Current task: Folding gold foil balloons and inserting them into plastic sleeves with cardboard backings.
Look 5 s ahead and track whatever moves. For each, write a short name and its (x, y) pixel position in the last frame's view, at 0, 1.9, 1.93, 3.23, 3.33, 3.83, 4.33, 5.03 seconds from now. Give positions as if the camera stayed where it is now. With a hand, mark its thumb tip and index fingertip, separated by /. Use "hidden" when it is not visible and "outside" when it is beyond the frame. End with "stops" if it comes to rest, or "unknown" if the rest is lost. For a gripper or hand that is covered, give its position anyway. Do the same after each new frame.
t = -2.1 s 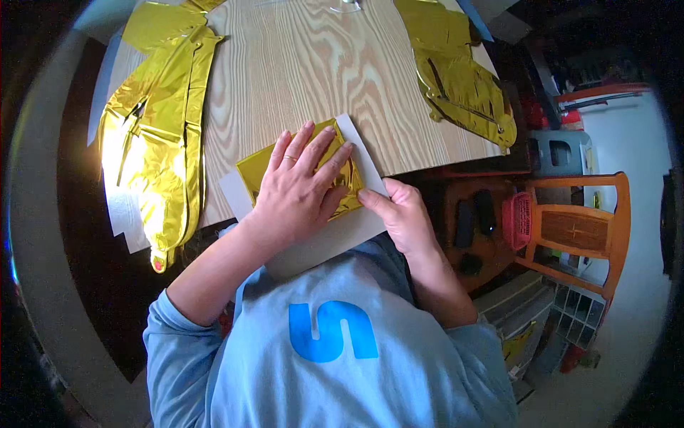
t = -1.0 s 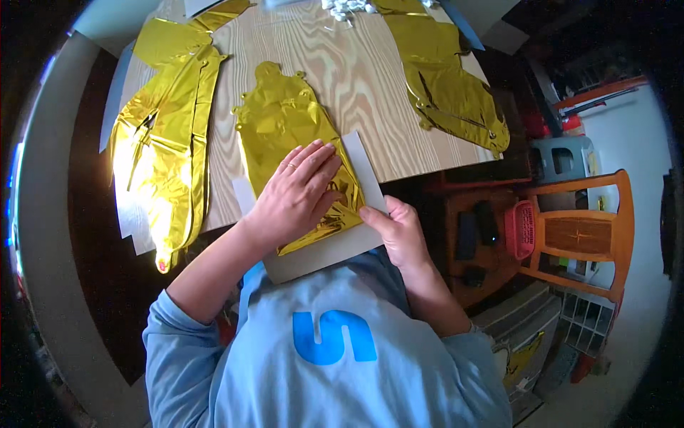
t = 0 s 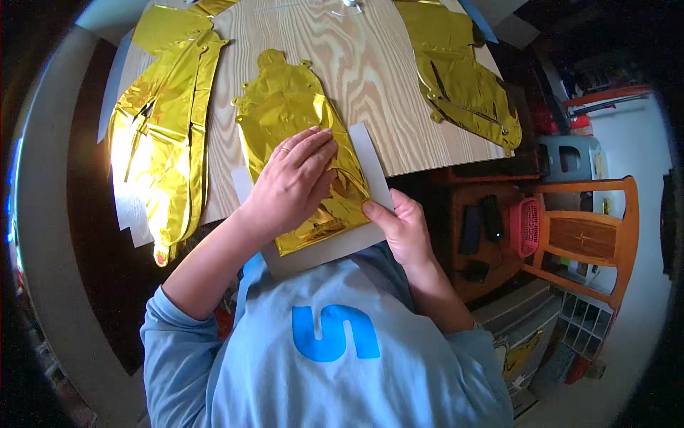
folded gold foil balloon: (298, 158) (299, 198) (299, 198) (296, 212) (297, 212) (323, 197) (304, 170) (305, 172)
white cardboard backing: (314, 203) (309, 209) (308, 209) (304, 218) (305, 219) (331, 209) (311, 182) (309, 184)
left hand: (328, 175)/(335, 143) (296, 152)/(290, 132) (295, 153)/(289, 132) (276, 152)/(267, 158) (275, 156)/(265, 163) (321, 132)/(299, 152) (302, 120)/(278, 129) (298, 122)/(283, 122)
right hand: (367, 202)/(358, 195) (368, 222)/(357, 210) (367, 223)/(357, 210) (367, 227)/(359, 210) (368, 229)/(361, 212) (393, 217)/(391, 215) (357, 181)/(366, 185) (303, 164)/(322, 109)

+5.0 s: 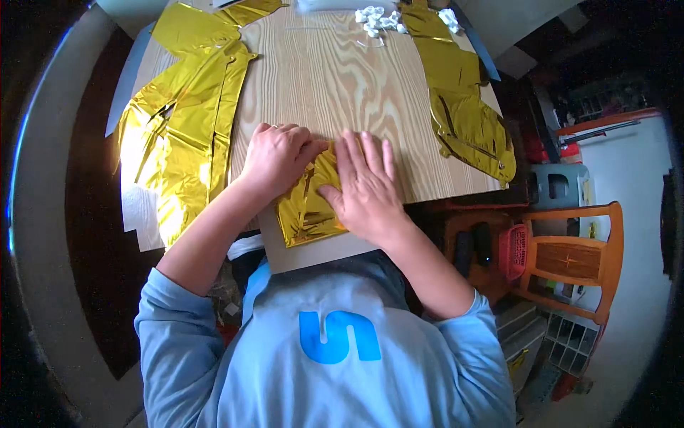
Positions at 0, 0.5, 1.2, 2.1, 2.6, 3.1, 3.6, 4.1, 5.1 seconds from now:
folded gold foil balloon: (323, 195) (324, 196) (320, 200) (321, 205) (340, 232) (336, 174) (331, 173) (328, 179) (321, 176)
white cardboard backing: (326, 207) (324, 208) (320, 209) (321, 212) (338, 239) (335, 189) (332, 186) (327, 192) (319, 190)
left hand: (320, 146)/(304, 145) (321, 150)/(306, 149) (320, 155)/(306, 154) (323, 156)/(309, 154) (288, 178)/(274, 184) (290, 142)/(275, 121) (316, 125)/(317, 117) (320, 126)/(323, 114) (288, 255)/(271, 202)
right hand: (322, 187)/(345, 137) (351, 137)/(353, 127) (380, 146)/(380, 150) (332, 163)/(335, 161) (353, 180)/(357, 181) (348, 138)/(353, 140) (342, 136)/(349, 136) (339, 169)/(343, 140) (304, 181)/(305, 135)

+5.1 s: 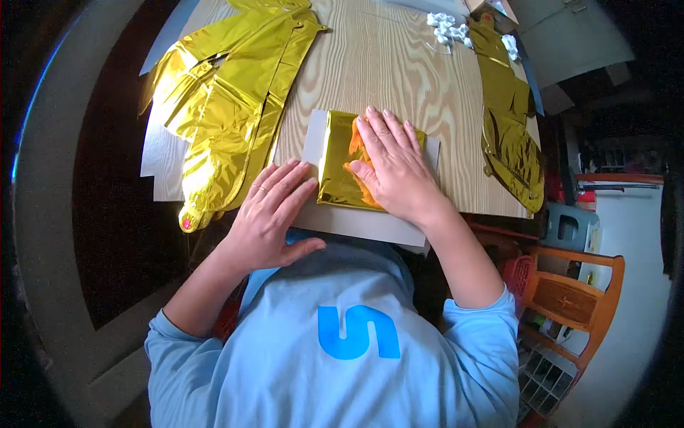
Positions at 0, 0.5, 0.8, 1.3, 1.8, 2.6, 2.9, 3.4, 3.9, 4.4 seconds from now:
left hand: (319, 237)/(316, 178) (323, 233)/(313, 178) (322, 232)/(312, 176) (323, 234)/(310, 173) (387, 184)/(374, 115) (384, 165)/(365, 105) (376, 171)/(352, 113) (371, 171)/(354, 115) (354, 162)/(353, 115) (374, 166)/(374, 121)
right hand: (352, 165)/(362, 119) (337, 158)/(361, 113) (333, 156)/(360, 112) unknown

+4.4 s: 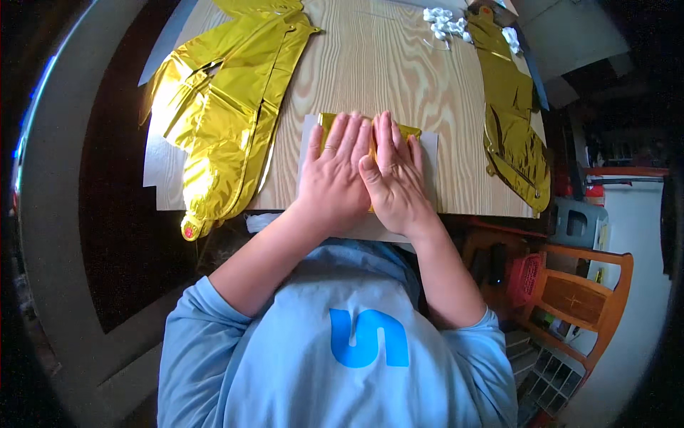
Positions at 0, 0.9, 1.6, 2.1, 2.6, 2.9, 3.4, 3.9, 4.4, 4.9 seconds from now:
folded gold foil balloon: (368, 163) (366, 163) (369, 165) (366, 165) (363, 166) (364, 165) (366, 149) (368, 135) (372, 156) (369, 154)
white cardboard backing: (367, 177) (365, 176) (366, 179) (365, 182) (503, 217) (463, 100) (364, 133) (370, 133) (372, 154) (369, 153)
left hand: (372, 170)/(370, 124) (358, 140)/(346, 99) (369, 169)/(352, 118) (369, 166)/(349, 114) (369, 170)/(351, 116) (369, 169)/(349, 117) (365, 146)/(340, 100) (316, 107)/(329, 75) (367, 167)/(358, 121) (366, 174)/(351, 120)
right hand: (361, 162)/(387, 115) (372, 164)/(388, 122) (448, 186)/(456, 177) (416, 233)/(401, 229) (539, 258)/(531, 249) (488, 154)/(484, 157) (425, 129)/(433, 117) (382, 107)/(371, 84) (389, 137)/(389, 102) (370, 151)/(377, 104)

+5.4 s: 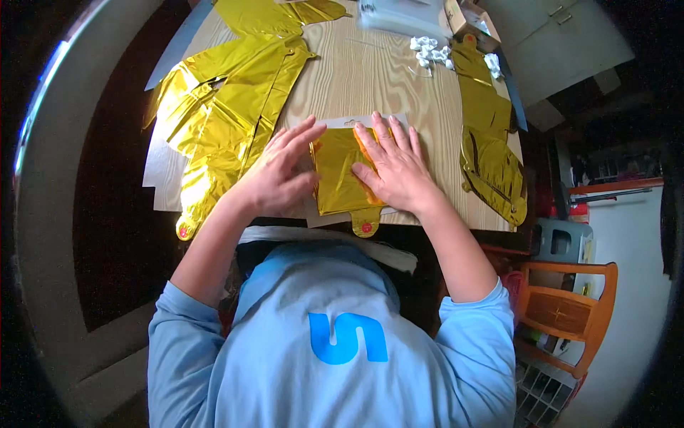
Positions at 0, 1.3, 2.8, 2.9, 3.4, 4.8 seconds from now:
folded gold foil balloon: (354, 171) (359, 171) (365, 166) (367, 174) (373, 157) (361, 166)
small white ribbon bundle: hidden (430, 58) (366, 166) (366, 166) hidden hidden
left hand: (317, 179)/(326, 128) (320, 204)/(333, 169) (329, 141)/(317, 146) (332, 151)/(327, 149) (337, 161)/(339, 151) (325, 154)/(321, 104)
right hand: (355, 166)/(360, 124) (428, 63)/(433, 68) (385, 230)/(383, 210) (391, 230)/(383, 214) (380, 152)/(395, 141) (367, 151)/(373, 119)

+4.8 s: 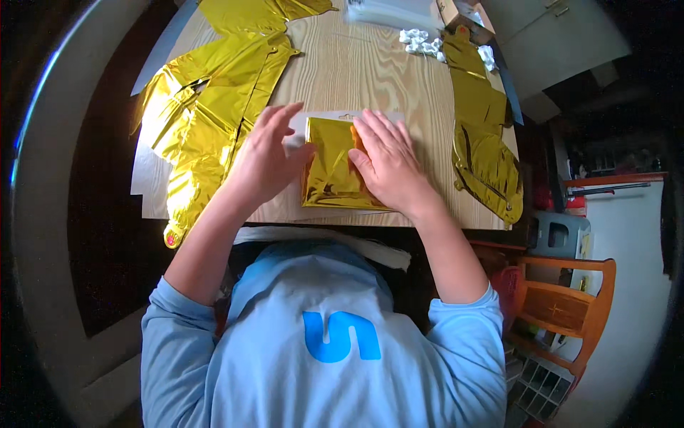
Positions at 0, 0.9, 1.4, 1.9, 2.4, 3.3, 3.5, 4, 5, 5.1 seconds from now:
left hand: (309, 154)/(304, 103) (306, 139)/(307, 104) (303, 131)/(299, 103) (304, 140)/(295, 116) (301, 140)/(296, 108) (341, 191)/(320, 136) (341, 192)/(318, 138) (331, 187)/(317, 136) (331, 177)/(323, 130) (330, 176)/(323, 130)
right hand: (354, 150)/(360, 117) (325, 127)/(317, 116) (321, 125)/(323, 125) (311, 134)/(311, 133) (320, 128)/(331, 123) (328, 124)/(330, 105) (325, 140)/(336, 109) (339, 172)/(359, 127) (346, 165)/(356, 126) (366, 151)/(370, 121)

